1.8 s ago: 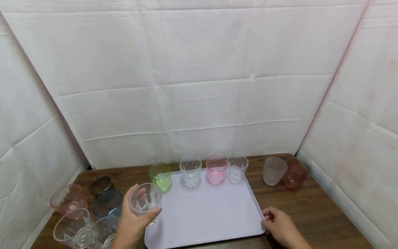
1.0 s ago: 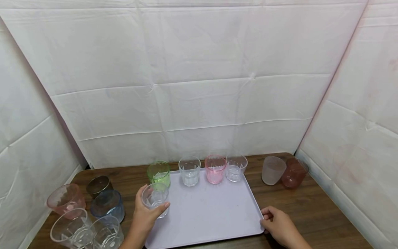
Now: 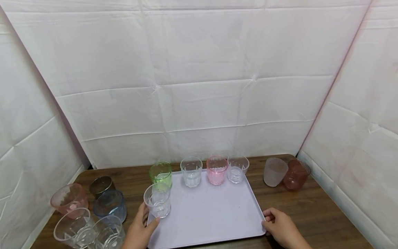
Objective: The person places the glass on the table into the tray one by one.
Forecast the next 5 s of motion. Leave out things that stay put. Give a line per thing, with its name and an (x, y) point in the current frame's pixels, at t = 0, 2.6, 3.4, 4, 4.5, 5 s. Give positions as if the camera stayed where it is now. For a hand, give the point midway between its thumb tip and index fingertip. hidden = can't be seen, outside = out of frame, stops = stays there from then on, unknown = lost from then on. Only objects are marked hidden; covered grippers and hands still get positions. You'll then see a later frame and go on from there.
clear faceted glass: (75, 229) (75, 229) (74, 227) (59, 225) (67, 212) (109, 194)
left hand: (156, 206) (81, 220) (85, 215) (64, 210) (73, 201) (113, 185)

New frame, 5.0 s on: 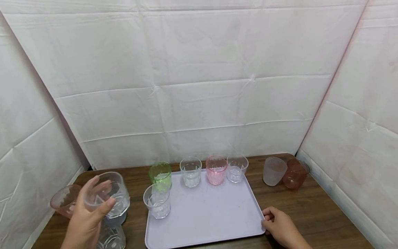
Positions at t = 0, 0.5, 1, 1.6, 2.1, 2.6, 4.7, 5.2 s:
clear faceted glass: (108, 195) (151, 185) (183, 190) (191, 196) stops
left hand: (112, 186) (157, 177) (189, 181) (194, 188) (192, 188) (187, 205) (84, 229) (101, 228)

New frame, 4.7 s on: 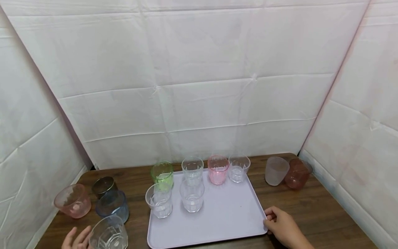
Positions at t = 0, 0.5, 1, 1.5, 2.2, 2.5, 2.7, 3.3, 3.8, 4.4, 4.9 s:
clear faceted glass: (109, 234) (109, 234) (113, 233) (123, 234) (152, 220) (174, 210) (189, 205) (220, 191) (225, 189) (224, 189) (223, 192)
left hand: (87, 228) (104, 227) (120, 227) (128, 228) (158, 210) (180, 200) (193, 195) (223, 183) (228, 183) (223, 185) (219, 198)

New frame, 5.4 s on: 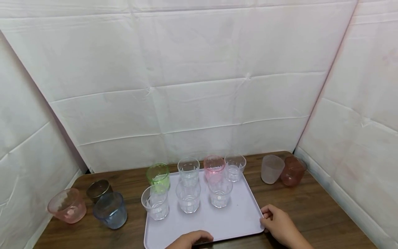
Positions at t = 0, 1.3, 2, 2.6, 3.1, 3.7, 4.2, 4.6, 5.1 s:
blue glass: (111, 210) (111, 210) (111, 210) (111, 210) (118, 210) (118, 212) (122, 200) (164, 190) (223, 190)
left hand: (211, 239) (66, 205) (90, 206) (112, 202) (123, 200) (123, 201) (129, 191) (171, 181) (227, 183)

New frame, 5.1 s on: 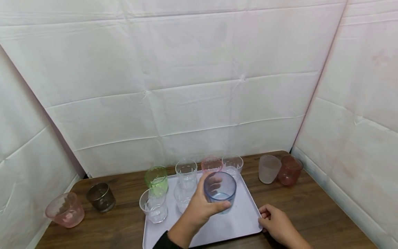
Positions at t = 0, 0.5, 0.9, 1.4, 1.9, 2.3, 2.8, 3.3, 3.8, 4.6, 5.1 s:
blue glass: (220, 191) (252, 193) (251, 193) (249, 193) (245, 190) stops
left hand: (224, 184) (253, 187) (252, 187) (246, 188) (240, 191) (242, 202) (225, 231) (131, 199) (40, 199) (49, 206) (70, 200)

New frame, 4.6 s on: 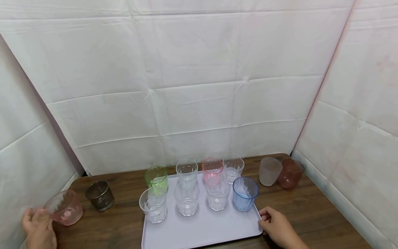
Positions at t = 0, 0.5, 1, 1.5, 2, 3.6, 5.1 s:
dusty pink glass: (64, 207) (68, 205) (72, 205) (72, 208) (78, 218) (139, 232) (158, 230)
left hand: (47, 203) (68, 198) (78, 194) (79, 198) (84, 207) (146, 223) (136, 234)

